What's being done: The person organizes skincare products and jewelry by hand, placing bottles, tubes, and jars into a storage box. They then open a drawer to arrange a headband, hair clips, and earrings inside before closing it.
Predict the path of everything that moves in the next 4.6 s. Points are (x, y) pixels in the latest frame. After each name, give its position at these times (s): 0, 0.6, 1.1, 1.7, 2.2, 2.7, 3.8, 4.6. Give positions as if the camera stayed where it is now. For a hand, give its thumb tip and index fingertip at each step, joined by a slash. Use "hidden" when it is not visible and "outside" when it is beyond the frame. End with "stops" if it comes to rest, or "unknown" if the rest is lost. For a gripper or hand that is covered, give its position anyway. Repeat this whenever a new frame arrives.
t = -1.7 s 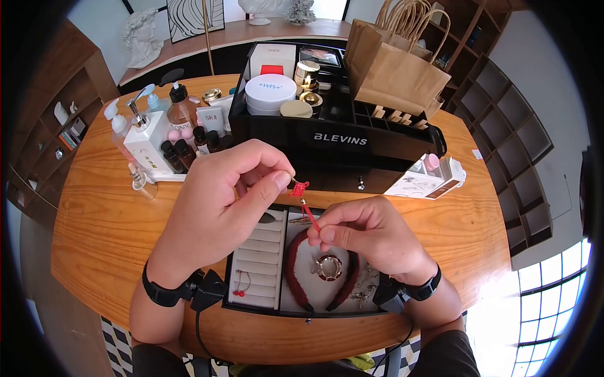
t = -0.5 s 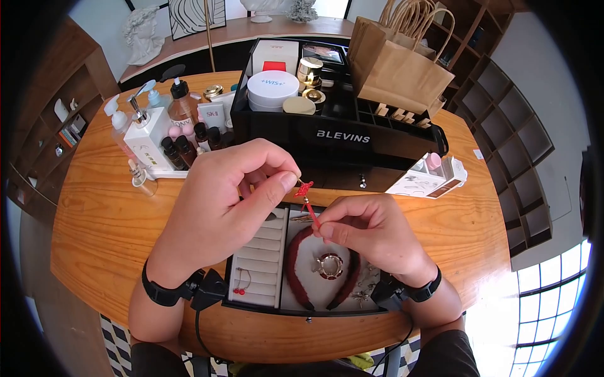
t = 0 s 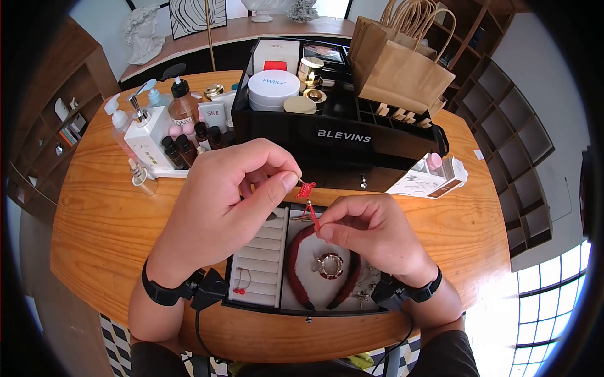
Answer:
red knot tassel earring: (309, 200) (308, 201) (307, 201) (306, 200) (302, 189) (311, 202) (321, 211) (318, 211)
left hand: (288, 179)/(287, 179) (288, 180)/(287, 180) (289, 183)/(288, 181) (288, 181)/(288, 180) (290, 181)/(289, 182) (304, 193)/(303, 191) stops
right hand: (322, 231)/(316, 227) (323, 233)/(317, 229) (322, 234)/(316, 230) (321, 232)/(313, 231) (320, 228)/(312, 224) (321, 233)/(310, 204) (322, 230)/(313, 223) (322, 229)/(314, 224)

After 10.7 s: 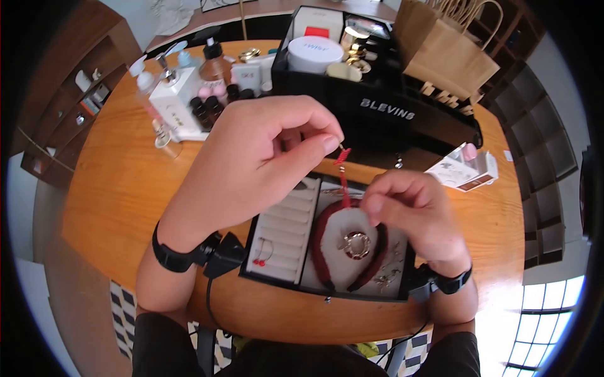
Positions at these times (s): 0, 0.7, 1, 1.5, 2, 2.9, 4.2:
red knot tassel earring: (343, 170) (296, 267) (301, 302) (295, 263) (296, 249) (298, 239) (299, 242)
left hand: (325, 144)/(326, 143) (275, 267)/(284, 263) (275, 300)/(291, 296) (274, 254)/(281, 250) (282, 231)/(288, 227) (288, 214)/(291, 214) (269, 201)/(278, 198)
right hand: (368, 203)/(361, 202) (406, 211)/(400, 213) (402, 209)/(399, 213) (406, 217)/(399, 220) (409, 219)/(402, 220) (396, 220)/(394, 218) (417, 201)/(413, 203)

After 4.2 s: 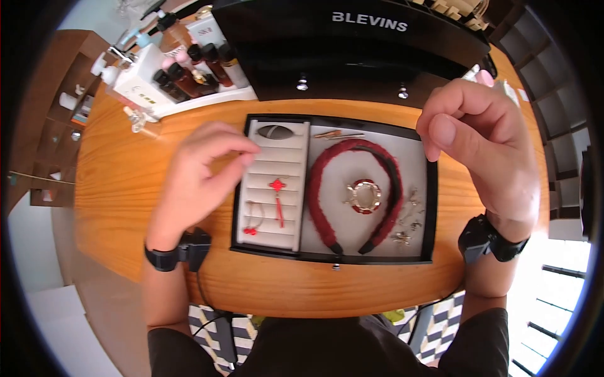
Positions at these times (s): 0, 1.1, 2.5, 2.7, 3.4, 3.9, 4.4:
black jewelry drawer: (337, 188) (346, 188) (348, 194) (349, 193) (350, 194) (344, 196) (344, 196)
left hand: (244, 158)/(252, 152) (239, 142)/(240, 120) (241, 153)/(248, 124) stops
right hand: (428, 127)/(423, 133) (439, 145)/(433, 137) (439, 144)/(430, 137) (439, 144)/(431, 138) (438, 145)/(430, 137) (424, 205)/(423, 179) (421, 213)/(421, 189)

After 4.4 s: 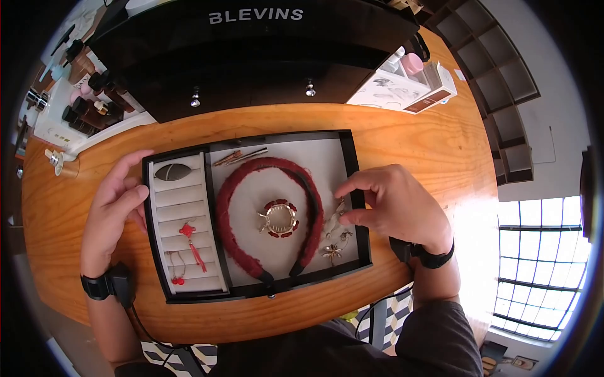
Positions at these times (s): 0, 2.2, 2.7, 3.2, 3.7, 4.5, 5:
white floral hair clip: (335, 229) (337, 202) (336, 202) (336, 202) (352, 219) (340, 221) (340, 221)
left hand: (145, 186)/(150, 152) (144, 187)/(150, 152) (145, 187)/(150, 154) (144, 187)/(150, 154) (144, 187)/(150, 154) (145, 193)/(148, 156) (166, 211)/(177, 181)
right hand: (345, 219)/(342, 193) (363, 171)/(361, 168) (363, 169)/(359, 167) (364, 166)/(358, 168) (361, 177)/(357, 178) (353, 179)/(351, 175) (354, 179)/(352, 175)

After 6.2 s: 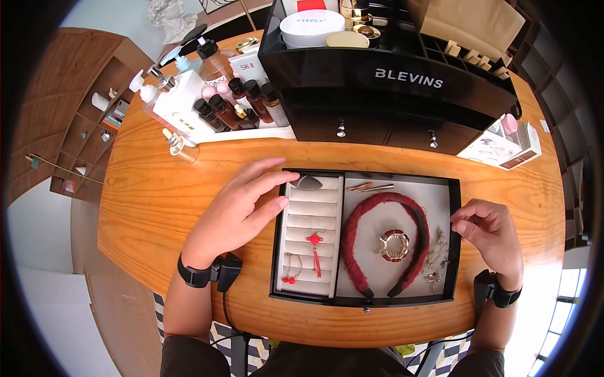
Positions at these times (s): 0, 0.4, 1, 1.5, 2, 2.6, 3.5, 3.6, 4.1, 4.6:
left hand: (285, 200)/(294, 178) (287, 203)/(294, 179) (290, 206)/(301, 183) (283, 198)/(287, 185) (295, 215)/(305, 189) (286, 204)/(293, 183) (263, 175)/(267, 171) (262, 171)/(264, 172) (263, 164)/(268, 174) (267, 165)/(270, 174)

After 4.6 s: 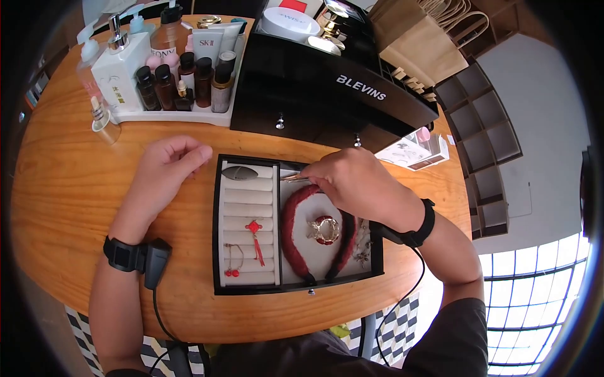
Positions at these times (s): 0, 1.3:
right hand: (320, 179)/(312, 176) (309, 174)/(314, 175)

